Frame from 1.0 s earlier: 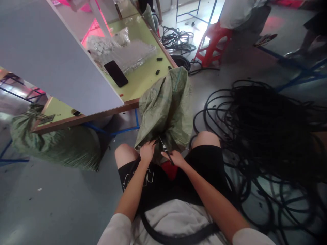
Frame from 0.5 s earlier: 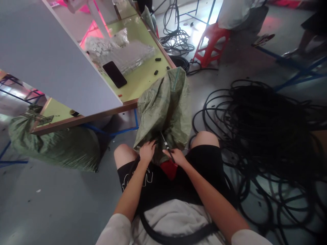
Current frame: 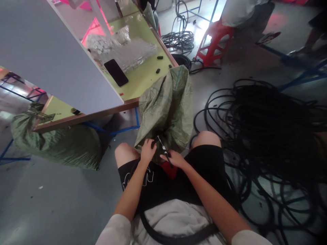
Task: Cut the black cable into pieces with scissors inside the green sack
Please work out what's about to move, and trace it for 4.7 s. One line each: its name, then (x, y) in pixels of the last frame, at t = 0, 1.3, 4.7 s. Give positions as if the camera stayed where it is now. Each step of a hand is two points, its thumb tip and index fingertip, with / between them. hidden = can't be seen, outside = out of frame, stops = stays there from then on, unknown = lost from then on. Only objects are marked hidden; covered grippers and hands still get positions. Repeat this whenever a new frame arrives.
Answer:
black cable: (154, 143) (150, 136) (155, 137)
left hand: (155, 144)/(155, 141) (150, 134)/(150, 131) (156, 138)/(157, 135)
right hand: (161, 155)/(167, 157) (164, 151)/(167, 154) (160, 148)/(161, 147)

